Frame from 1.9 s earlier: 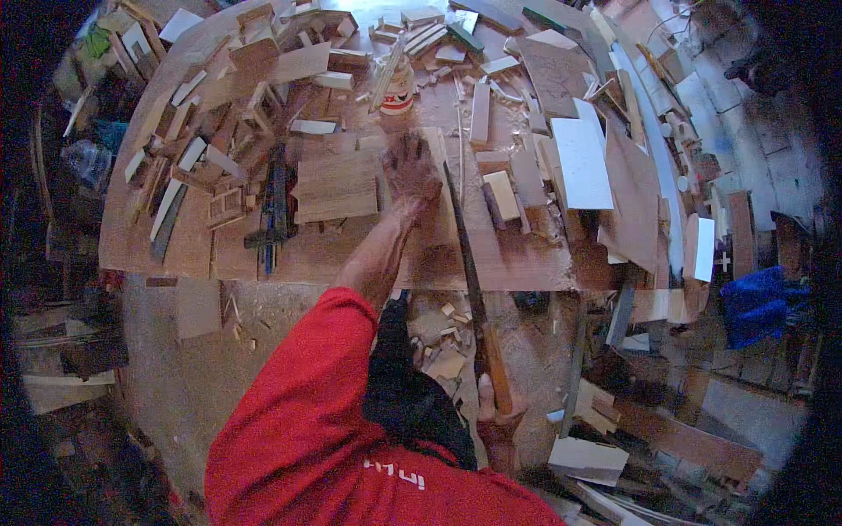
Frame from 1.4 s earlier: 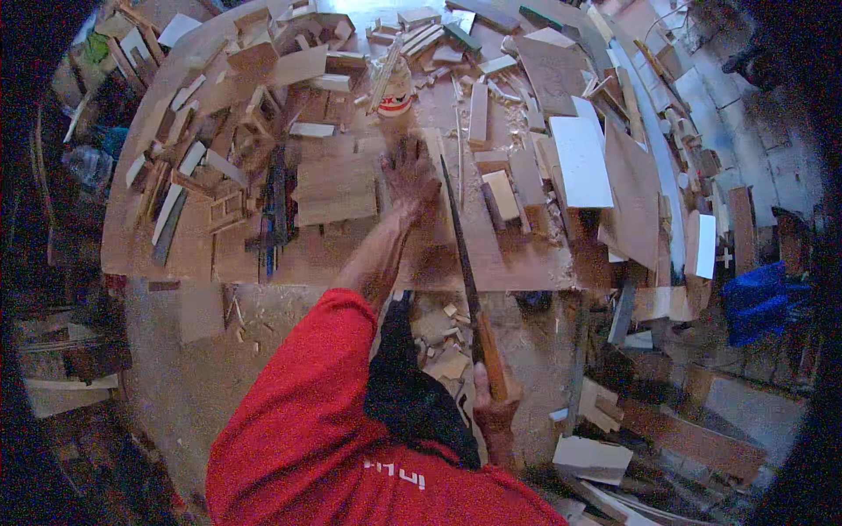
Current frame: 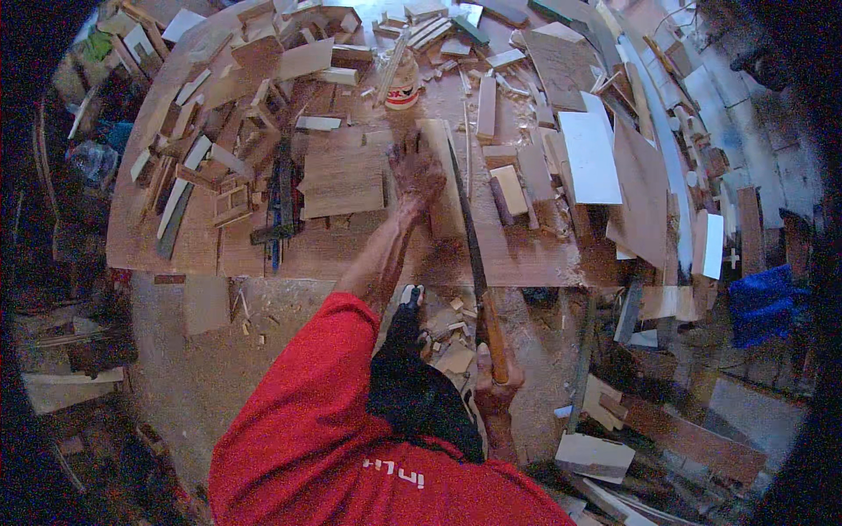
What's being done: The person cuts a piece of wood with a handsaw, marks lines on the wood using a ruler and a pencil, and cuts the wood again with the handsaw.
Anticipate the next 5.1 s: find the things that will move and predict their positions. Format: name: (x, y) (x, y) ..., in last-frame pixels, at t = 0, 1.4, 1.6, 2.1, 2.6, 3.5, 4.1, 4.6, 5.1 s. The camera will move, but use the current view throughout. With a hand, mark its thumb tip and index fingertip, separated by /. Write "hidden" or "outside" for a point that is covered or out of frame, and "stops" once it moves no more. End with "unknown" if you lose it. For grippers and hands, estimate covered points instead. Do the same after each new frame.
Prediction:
narrow light wooden board: (443, 178) (444, 169) (444, 168) (445, 167) (445, 168) (442, 170) (443, 164) stops
left hand: (434, 168)/(426, 143) (439, 173)/(434, 141) (442, 173)/(436, 141) (418, 161)/(424, 135) (443, 168)/(435, 140) (439, 171)/(432, 139) (440, 160)/(432, 139) (440, 166)/(433, 141) (443, 178)/(431, 143)
right hand: (482, 353)/(493, 342) (486, 360)/(496, 348) (488, 358)/(497, 345) (479, 364)/(489, 352) (486, 370)/(499, 354) (482, 357)/(490, 348) (483, 357)/(494, 342) (491, 362)/(499, 351) (488, 368)/(497, 354)

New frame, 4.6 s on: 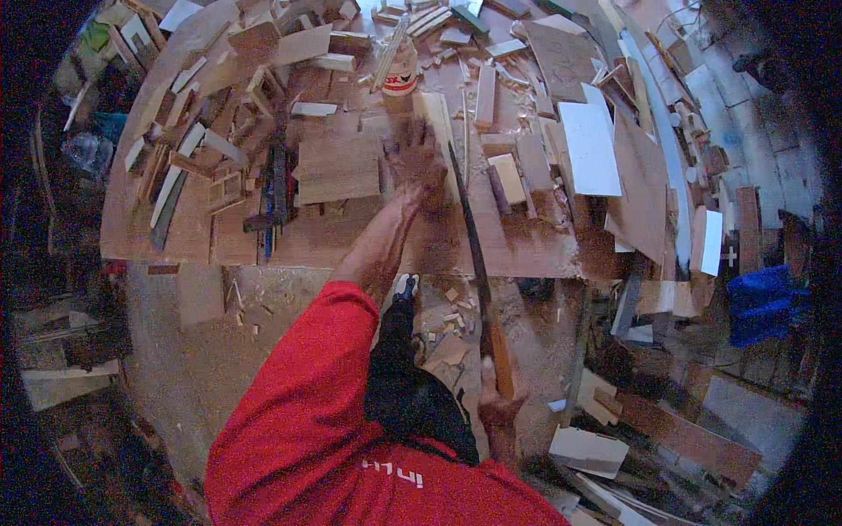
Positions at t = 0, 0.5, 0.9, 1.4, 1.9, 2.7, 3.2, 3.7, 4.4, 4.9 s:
left hand: (437, 154)/(431, 129) (440, 167)/(429, 131) (439, 157)/(430, 130) (440, 161)/(431, 126) (445, 161)/(433, 127) (438, 156)/(429, 126) (443, 157)/(432, 128) (441, 148)/(431, 121) (376, 144)/(401, 118) (436, 149)/(428, 121)
right hand: (487, 354)/(495, 342) (484, 360)/(494, 345) (485, 367)/(494, 354) (482, 373)/(492, 359) (479, 373)/(490, 356) (492, 368)/(499, 363) (491, 373)/(496, 365) (488, 381)/(494, 376) (494, 384)/(503, 376) (496, 374)/(499, 367)

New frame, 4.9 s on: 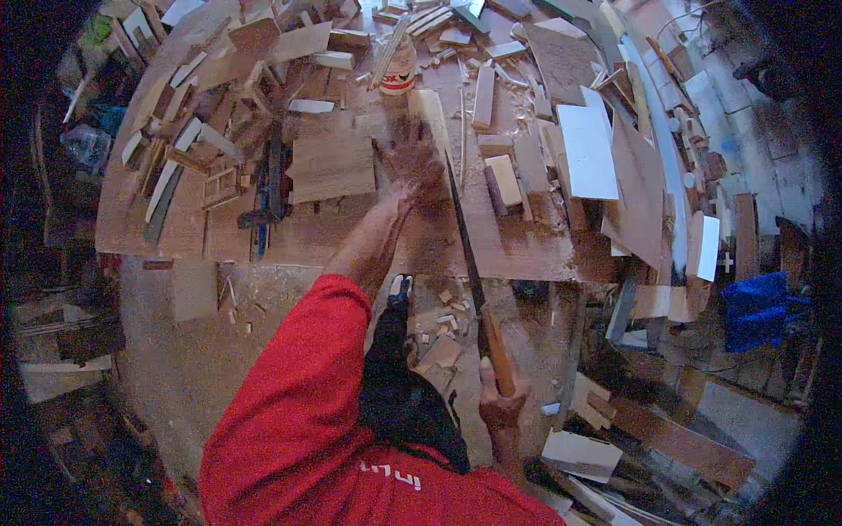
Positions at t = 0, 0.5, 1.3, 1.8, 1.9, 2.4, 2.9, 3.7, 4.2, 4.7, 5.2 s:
handsaw with wooden handle: (472, 274) (470, 272) (474, 280) (479, 290) (473, 276) (479, 294) (472, 275) (472, 286) (474, 285) (487, 287) (541, 244)
left hand: (433, 149)/(425, 121) (440, 156)/(426, 125) (440, 166)/(428, 132) (442, 174)/(429, 140) (439, 172)/(428, 140) (434, 159)/(427, 128) (433, 161)/(423, 129) (437, 169)/(428, 137) (436, 167)/(426, 133) (433, 162)/(424, 129) (434, 181)/(430, 157)
right hand: (488, 376)/(492, 369) (482, 364)/(492, 351) (485, 374)/(493, 363) (489, 376)/(498, 366) (484, 380)/(493, 367) (489, 383)/(499, 367) (483, 379)/(493, 363) (480, 375)/(488, 364) (478, 370)/(487, 364) (491, 379)/(501, 367) (513, 331)/(526, 314)

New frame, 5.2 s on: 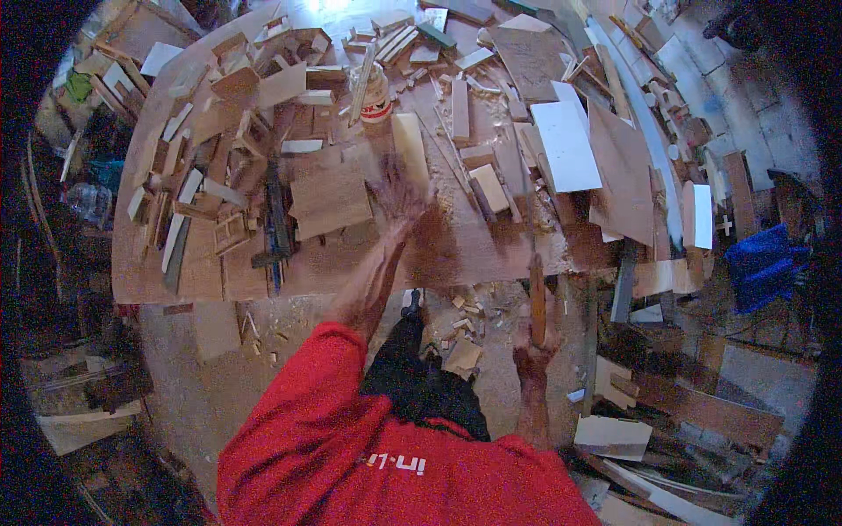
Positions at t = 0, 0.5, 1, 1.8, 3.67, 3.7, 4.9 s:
handsaw with wooden handle: (533, 243) (520, 181) (521, 181) (529, 172) stops
narrow light wooden board: (413, 160) (412, 160) (426, 159) (405, 177) (409, 185) (409, 185) (415, 188)
metal try-square ruler with black stock: (278, 221) (278, 221) (278, 221) (278, 221) (269, 185) (267, 182) (414, 188)
left hand: (426, 198)/(419, 176) (426, 182)/(421, 169) (416, 181)/(409, 171) (405, 173)/(417, 188) (284, 209)/(270, 210) (283, 209)/(271, 211) (401, 187)/(398, 153)
right hand: (519, 328)/(529, 310) (514, 252)/(535, 223) (504, 250)/(528, 218) (518, 223)/(532, 202) (440, 224)/(449, 208) (440, 226)/(449, 210) (429, 253)/(428, 262)

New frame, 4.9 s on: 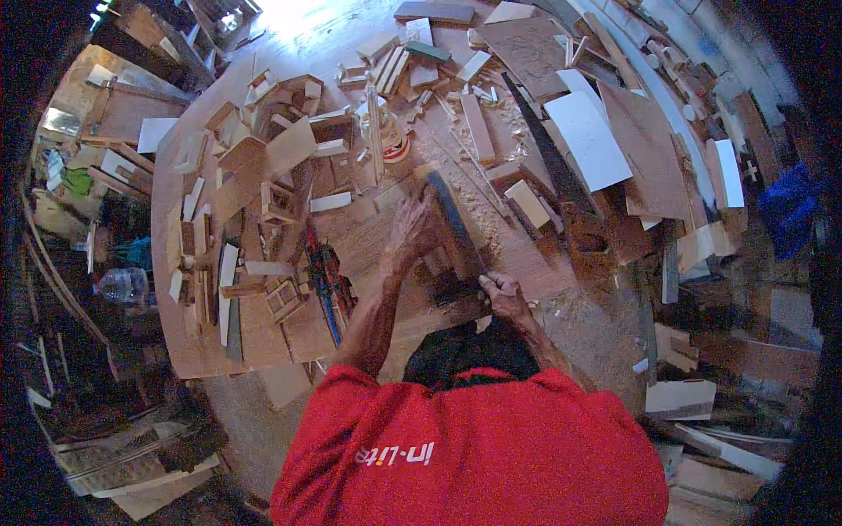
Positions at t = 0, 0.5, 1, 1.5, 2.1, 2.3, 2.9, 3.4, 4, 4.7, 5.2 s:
narrow light wooden board: (455, 221) (453, 220) (450, 219) (451, 220) (441, 200) (440, 208) (449, 210) (451, 205) (435, 195) (452, 220) (450, 219)
metal try-square ruler with black stock: (454, 221) (452, 222) (447, 219) (448, 220) (437, 195) (440, 208) (452, 212) (451, 208) (436, 195) (451, 222) (452, 223)
left hand: (441, 223)/(429, 190) (454, 233)/(434, 195) (456, 239)/(433, 195) (453, 238)/(435, 199) (454, 229)/(454, 207) (452, 264)/(451, 241) (440, 323)/(436, 304) (442, 310)/(440, 292) (448, 262)/(444, 241) (450, 224)/(443, 201) (449, 235)/(441, 197)
right hand: (482, 278)/(482, 287) (479, 277)/(476, 290) (478, 278)/(476, 289) (481, 277)/(477, 286) (394, 236)/(395, 222) (361, 248)/(350, 237) (348, 262)/(343, 257) (343, 251)/(341, 248) (327, 238)/(324, 233) (519, 196)/(512, 186) (521, 194)/(515, 199)

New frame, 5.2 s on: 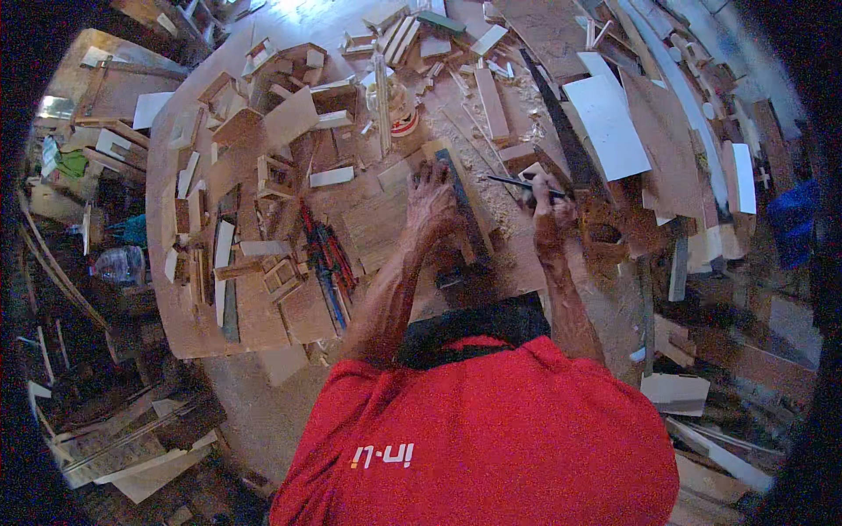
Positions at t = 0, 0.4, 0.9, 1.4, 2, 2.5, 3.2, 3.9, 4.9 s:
dark pencil: (525, 185) (496, 174) (477, 163) (474, 167) (525, 270) (495, 199) (469, 168) (543, 247) (500, 244)
left hand: (457, 215)/(450, 175) (454, 209)/(449, 174) (456, 205)/(454, 178) (458, 204)/(456, 185) (460, 221)/(454, 175) (456, 208)/(448, 167) (456, 202)/(452, 174) (462, 218)/(450, 165) (458, 212)/(444, 158)
right hand: (538, 178)/(530, 182) (492, 171)/(491, 172) (477, 162)/(479, 157) (475, 170)/(474, 168) (517, 274)/(523, 271) (498, 205)/(497, 199) (469, 170)/(470, 170) (525, 240)/(521, 245) (482, 247)/(484, 258)

